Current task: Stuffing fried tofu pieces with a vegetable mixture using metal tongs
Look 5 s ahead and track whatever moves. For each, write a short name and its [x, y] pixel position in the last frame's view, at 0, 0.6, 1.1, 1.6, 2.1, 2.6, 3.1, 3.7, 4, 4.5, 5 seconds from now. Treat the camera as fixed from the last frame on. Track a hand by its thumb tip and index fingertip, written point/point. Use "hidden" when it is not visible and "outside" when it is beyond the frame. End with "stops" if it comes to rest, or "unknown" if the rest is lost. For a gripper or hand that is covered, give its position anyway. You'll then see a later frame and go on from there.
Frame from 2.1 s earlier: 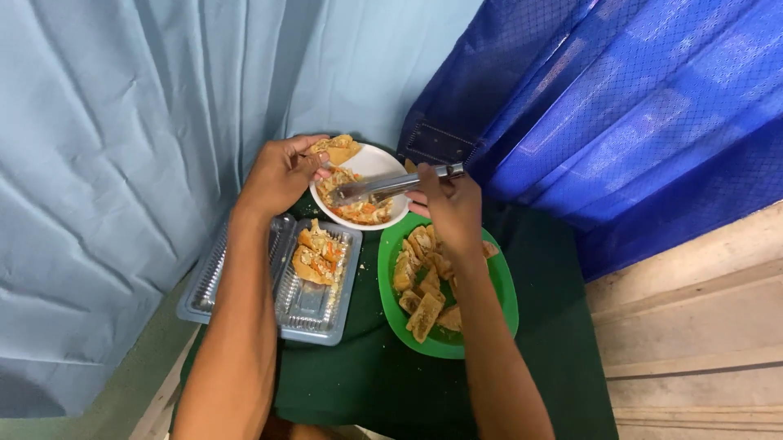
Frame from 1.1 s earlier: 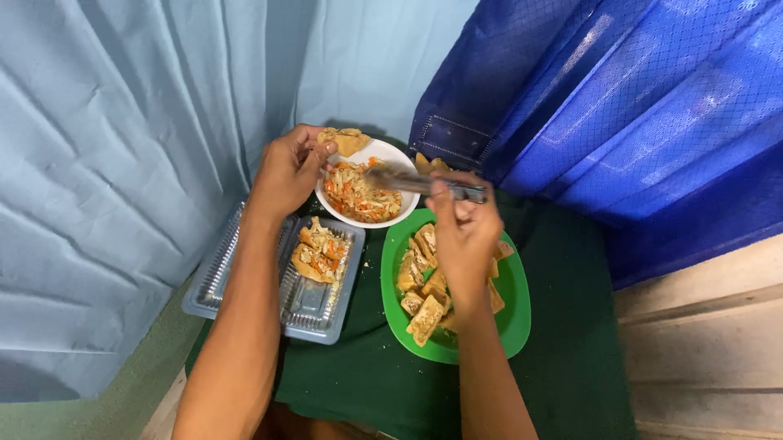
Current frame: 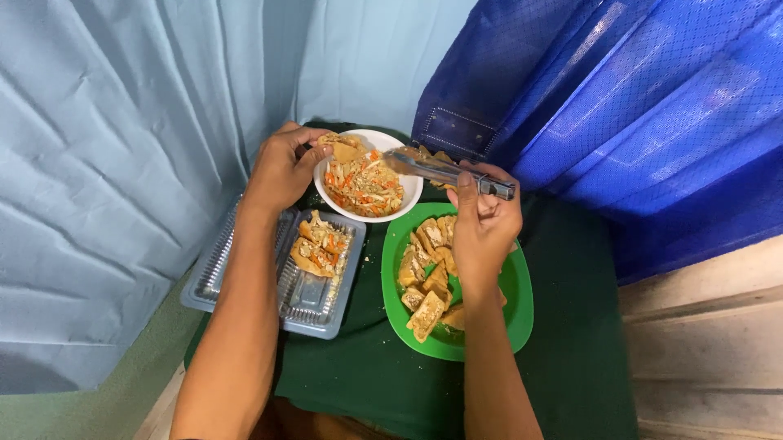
metal tongs: [445, 172] [435, 181] [454, 170] [446, 169] [432, 176] [430, 177] [438, 175] [450, 178] [417, 185] [453, 172] [442, 175]
fried tofu piece: [343, 148] [348, 150] [345, 156] [352, 158] [350, 163] [356, 165] [355, 153] [339, 141] [341, 145] [349, 155] [352, 160]
left hand: [330, 148]/[328, 135] [332, 147]/[333, 135] [329, 154]/[339, 140] [339, 158]/[343, 142] [340, 158]/[344, 141] [343, 155]/[348, 145] [337, 152]/[342, 139] [321, 143]/[322, 131] [326, 144]/[327, 135] [330, 152]/[334, 144] [335, 156]/[342, 146]
right hand: [465, 172]/[478, 167] [451, 179]/[458, 173] [493, 171]/[500, 168] [485, 174]/[491, 168] [456, 178]/[468, 166] [451, 184]/[463, 173] [463, 182]/[475, 172] [473, 178]/[486, 170] [427, 185]/[442, 176] [488, 177]/[497, 171] [475, 180]/[485, 169]

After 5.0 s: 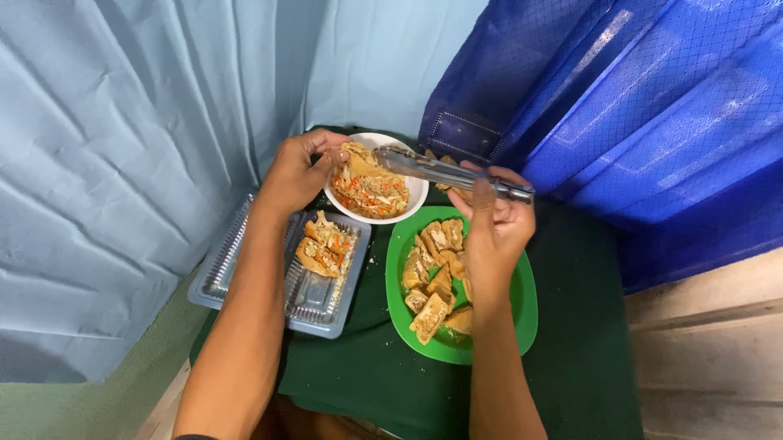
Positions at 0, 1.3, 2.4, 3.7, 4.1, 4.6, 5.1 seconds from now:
metal tongs: [450, 176] [470, 172] [456, 171] [445, 181] [440, 165] [419, 158] [415, 177]
fried tofu piece: [361, 160] [359, 143] [368, 143] [355, 139] [355, 137] stops
left hand: [344, 155]/[351, 146] [342, 152]/[345, 137] [360, 176]/[350, 160] [344, 162]/[333, 150] [339, 156]/[330, 142] [338, 153]/[328, 140] [334, 151]/[327, 139]
right hand: [483, 180]/[493, 170] [503, 180]/[520, 173] [480, 178]/[497, 171] [463, 180]/[480, 172] [467, 157]/[471, 153] [433, 148]/[444, 140] [447, 156]/[443, 164]

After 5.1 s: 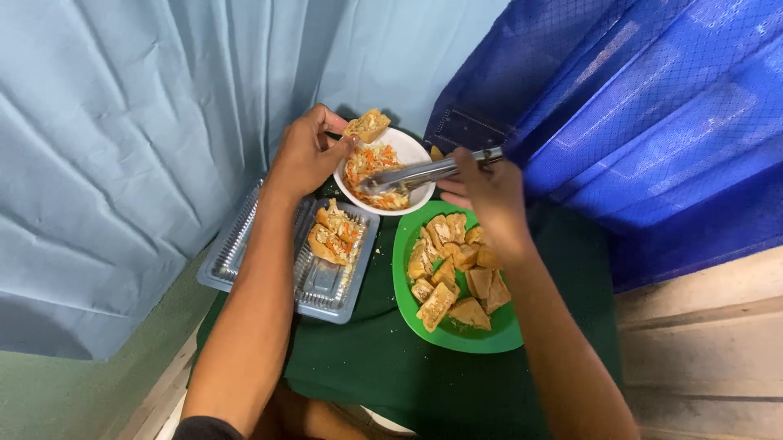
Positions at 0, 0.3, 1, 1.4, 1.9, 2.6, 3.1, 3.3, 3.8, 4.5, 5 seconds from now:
metal tongs: [428, 172] [437, 155] [445, 147] [435, 169] [427, 158] [436, 151] [457, 147] [443, 164] [441, 168] [466, 191] [467, 193]
right hand: [462, 153]/[455, 161] [453, 143]/[457, 143] [455, 134]/[465, 128] [466, 145]/[462, 164] [429, 154]/[445, 140] [458, 141]/[462, 144] [472, 128]/[482, 136] [473, 143]/[468, 158] [450, 162]/[461, 157] [475, 195]/[483, 189] [477, 198]/[486, 193]

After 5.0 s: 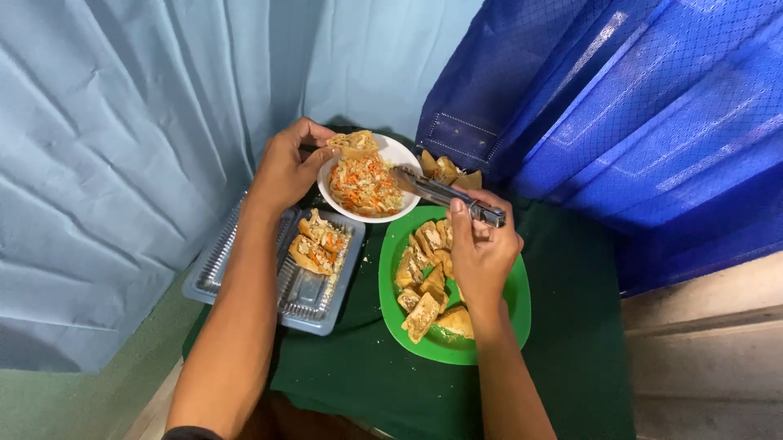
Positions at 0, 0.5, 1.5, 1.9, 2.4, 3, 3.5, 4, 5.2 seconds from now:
metal tongs: [447, 196] [439, 200] [441, 199] [436, 199] [458, 187] [444, 199] [461, 188] [452, 192] [446, 196]
fried tofu piece: [354, 144] [353, 149] [351, 153] [352, 155] [361, 163] [355, 151] [366, 165] stops
left hand: [334, 151]/[334, 138] [334, 153]/[334, 140] [331, 151]/[333, 140] [330, 152]/[333, 141] [336, 162]/[343, 148] [333, 152]/[336, 140] [344, 163]/[352, 150] [347, 164]/[353, 150] [351, 166]/[354, 151]
right hand: [457, 201]/[467, 195] [456, 201]/[466, 197] [455, 203]/[469, 197] [450, 202]/[460, 195] [493, 197]/[501, 191] [461, 198]/[473, 193] [496, 198]/[507, 190] [482, 198]/[494, 189] [462, 205]/[477, 196]

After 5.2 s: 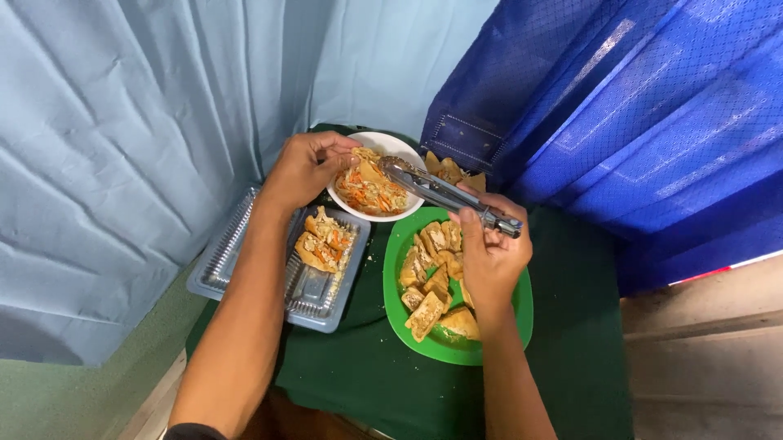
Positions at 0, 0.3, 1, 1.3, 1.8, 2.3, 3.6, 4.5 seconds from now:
metal tongs: [450, 196] [464, 192] [474, 187] [460, 187] [454, 192] [453, 191] [468, 181] [449, 192]
fried tofu piece: [369, 165] [358, 151] [365, 161] [373, 165] [369, 166] [367, 166] [371, 162] [365, 168]
left hand: [354, 164]/[357, 150] [340, 148]/[341, 137] [347, 157]/[350, 144] [352, 162]/[358, 151] stops
right hand: [466, 205]/[481, 196] [484, 198]/[500, 190] [504, 193]/[513, 189] [494, 195]/[507, 188] [484, 196]/[495, 189] [481, 197]/[493, 188] [508, 194]/[519, 186] [474, 199]/[485, 190]

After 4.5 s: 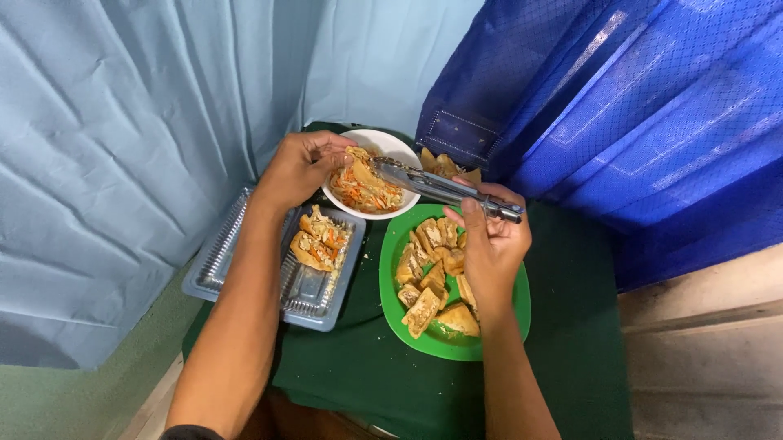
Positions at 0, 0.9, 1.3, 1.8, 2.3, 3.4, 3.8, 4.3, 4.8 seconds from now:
metal tongs: [445, 189] [458, 184] [466, 181] [457, 185] [455, 186] [444, 180] [410, 156] [396, 174] [419, 142]
fried tofu piece: [362, 166] [360, 148] [354, 153] [362, 161] [364, 164] [342, 137] [334, 135] stops
left hand: [350, 160]/[354, 148] [338, 156]/[350, 132] [355, 169]/[355, 139] [363, 180]/[364, 146] [365, 180]/[367, 145] [341, 156]/[338, 128] [333, 151]/[329, 127] [327, 147]/[323, 124] [327, 149]/[324, 125]
right hand: [471, 196]/[482, 187] [488, 194]/[500, 186] [497, 192]/[512, 184] [495, 193]/[504, 188] [494, 196]/[502, 190] [472, 178]/[483, 174] [439, 142]/[436, 149] [421, 156]/[423, 167] [433, 126]/[451, 124]

